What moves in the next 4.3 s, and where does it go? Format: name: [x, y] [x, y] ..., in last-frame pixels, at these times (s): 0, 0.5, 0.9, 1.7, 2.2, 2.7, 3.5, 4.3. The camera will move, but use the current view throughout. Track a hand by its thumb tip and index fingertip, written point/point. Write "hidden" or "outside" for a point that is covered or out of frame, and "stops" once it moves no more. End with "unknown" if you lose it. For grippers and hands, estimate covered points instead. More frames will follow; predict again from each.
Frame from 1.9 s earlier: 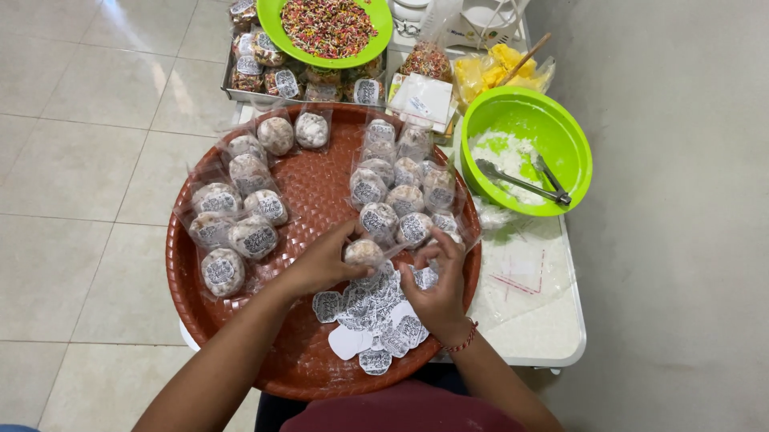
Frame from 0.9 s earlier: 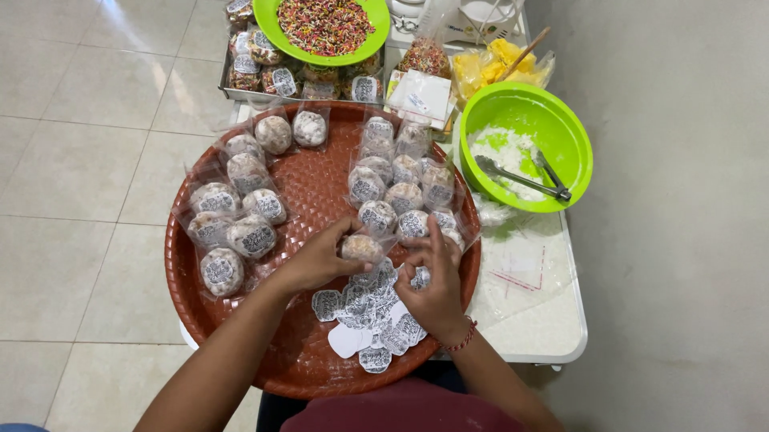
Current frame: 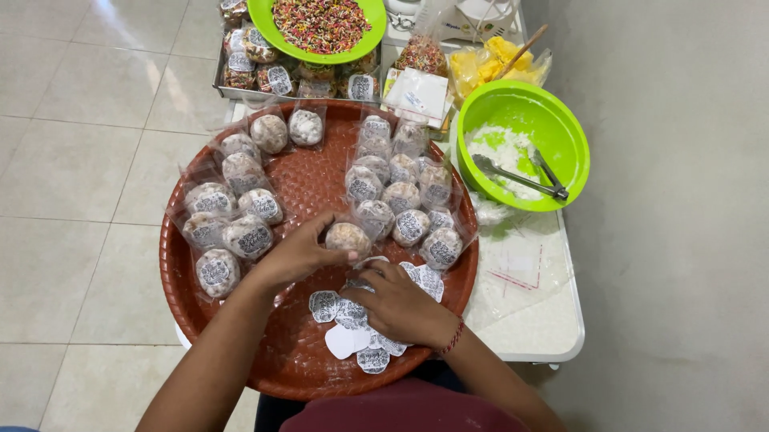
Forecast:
bagged sugar-dusted doughnut: [347, 240] [339, 231] [337, 246] [348, 267] [353, 275] [354, 271] stops
printed paper label: hidden hidden [408, 270] [384, 261] [378, 271] [376, 270] [371, 269] [364, 275]
left hand: [358, 267]/[355, 229] [338, 250]/[334, 215] [338, 269]/[342, 234] [349, 292]/[354, 263] [354, 300]/[354, 273] [357, 294]/[358, 267] [355, 291]/[356, 262] [353, 276]/[354, 256]
right hand: [369, 309]/[343, 294] [363, 304]/[366, 299] [399, 273]/[396, 268] [394, 265]/[398, 256] [390, 274]/[392, 263] [389, 277]/[390, 264] [390, 274]/[387, 265] [411, 248]/[381, 270]

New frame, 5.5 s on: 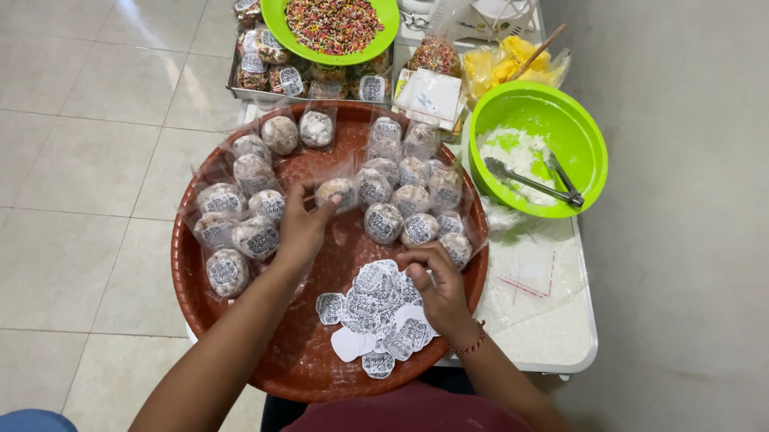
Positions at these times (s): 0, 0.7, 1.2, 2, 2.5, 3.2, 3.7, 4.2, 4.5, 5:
bagged sugar-dusted doughnut: [336, 194] [361, 131] [360, 117] stops
printed paper label: [345, 199] [355, 156] [362, 129] [362, 129] hidden hidden hidden hidden hidden hidden
bagged sugar-dusted doughnut: [373, 187] [373, 187] [373, 187] [367, 187] [355, 139] [363, 132] stops
bagged sugar-dusted doughnut: [383, 223] [383, 223] [383, 223] [383, 223] [383, 223] [383, 223] [362, 202] [356, 159] [362, 158] [362, 154]
left hand: [339, 202]/[322, 184] [352, 133]/[345, 125] [345, 128]/[339, 107] [361, 198]/[353, 177] [353, 147]/[339, 131] [369, 230]/[365, 198] [359, 226]/[353, 197] [356, 170]/[344, 144] [360, 172]/[341, 146] [395, 213]/[400, 197]
right hand: [413, 264]/[399, 257] [400, 279]/[386, 273] [398, 280]/[387, 277] [395, 281]/[383, 279] [396, 282]/[384, 280] [394, 280]/[384, 279] [392, 282]/[381, 280] [393, 281]/[382, 280] [393, 280]/[381, 280] [384, 284]/[377, 281]

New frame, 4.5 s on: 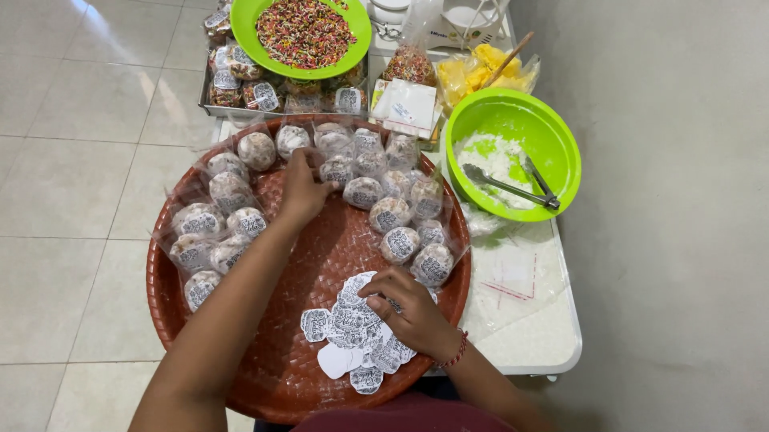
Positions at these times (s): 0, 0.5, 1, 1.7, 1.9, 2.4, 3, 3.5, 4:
bagged sugar-dusted doughnut: [389, 215] [389, 215] [387, 217] [333, 198] [327, 191] stops
bagged sugar-dusted doughnut: [399, 245] [399, 245] [399, 245] [399, 245] [399, 245] [399, 245] [390, 233] [398, 214] [396, 214]
left hand: [336, 185]/[316, 160] [373, 225]/[378, 209] [385, 237]/[385, 199] [326, 214]/[320, 186] [325, 203]/[314, 176] [320, 215]/[293, 176] [383, 266]/[370, 224] [388, 236]/[378, 216] [381, 240]/[377, 218]
right hand: [372, 296]/[360, 296] [363, 300]/[356, 297] [362, 306]/[354, 298] [361, 307]/[352, 299] [363, 308]/[353, 300] [417, 233]/[431, 221] [403, 227]/[398, 222] [437, 231]/[441, 210] [446, 261]/[453, 255]

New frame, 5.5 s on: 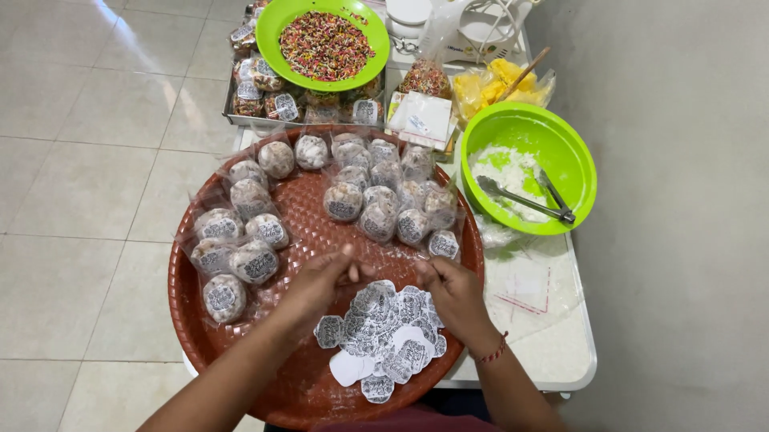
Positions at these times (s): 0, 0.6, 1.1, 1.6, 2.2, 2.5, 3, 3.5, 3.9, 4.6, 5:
bagged sugar-dusted doughnut: [276, 158] [276, 158] [276, 158] [275, 159] [286, 135] [368, 263] [366, 271] [326, 259] [337, 267] [356, 300] [352, 297]
printed paper label: hidden hidden hidden hidden hidden hidden hidden hidden hidden [392, 256] [383, 275]
left hand: [344, 247]/[354, 282] [351, 288]/[360, 256] [312, 291]/[310, 269] [258, 144]/[253, 123] [266, 128]/[266, 128] [354, 262]/[351, 251] [374, 315]/[366, 269] [345, 291]/[328, 254] [350, 304]/[336, 261] [362, 328]/[360, 299] [361, 323]/[355, 294]
right hand: [417, 266]/[416, 285] [426, 285]/[419, 256] [419, 293]/[416, 281] [416, 296]/[419, 291] [421, 283]/[414, 272] [363, 300]/[374, 229] [373, 290]/[370, 266] [366, 298]/[370, 277] [380, 299]/[373, 285] [404, 250]/[399, 242] [392, 267]/[391, 261]

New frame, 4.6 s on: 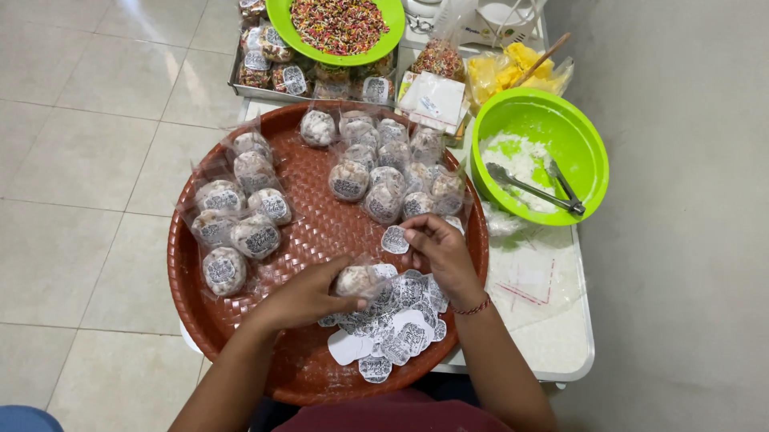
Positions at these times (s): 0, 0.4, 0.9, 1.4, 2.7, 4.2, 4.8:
bagged sugar-dusted doughnut: [357, 283] [353, 279] [358, 280] [347, 251] [357, 259] [361, 273] [354, 263]
printed paper label: [395, 240] [385, 259] [383, 263] [440, 230] hidden [430, 252] [409, 242]
left hand: [362, 310]/[361, 282] [361, 306]/[356, 276] [366, 300]/[358, 277] [350, 262]/[348, 245] [363, 271]/[359, 248] [369, 290]/[368, 253] [359, 284]/[354, 256]
right hand: [408, 235]/[403, 227] [395, 252]/[394, 246] [392, 255]/[393, 249] [436, 223]/[438, 226] [386, 250]/[384, 203] [415, 232]/[406, 198] [409, 244]/[409, 223]

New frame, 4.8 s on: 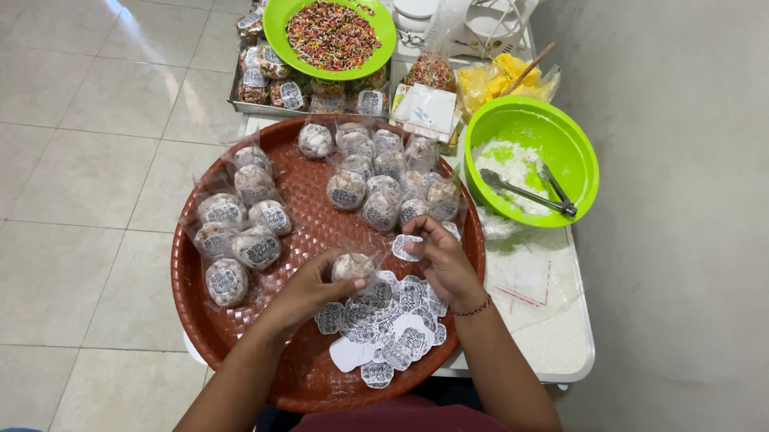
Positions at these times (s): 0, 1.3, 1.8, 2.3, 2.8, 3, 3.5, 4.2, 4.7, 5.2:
bagged sugar-dusted doughnut: [353, 270] [360, 285] [364, 288] [367, 295] [360, 282] [360, 282] [356, 269] [301, 135] [325, 153] [325, 160]
printed paper label: [406, 247] [376, 275] [375, 277] [372, 287] [361, 276] [361, 278] [358, 277] hidden hidden hidden
left hand: [359, 290]/[354, 263] [369, 318]/[365, 285] [373, 313]/[366, 288] [371, 297]/[368, 289] [361, 278]/[361, 273] [361, 279]/[358, 274] [357, 269]/[352, 255] [300, 142]/[285, 124] [311, 149]/[312, 147] [294, 113]/[293, 108]
right hand: [407, 249]/[406, 229] [386, 273]/[386, 264] [389, 271]/[388, 246] [386, 281]/[394, 260] [421, 237]/[378, 264] [421, 241]/[379, 268] [438, 229]/[397, 240] [452, 232]/[426, 245] [445, 237]/[420, 249] [444, 237]/[419, 248]

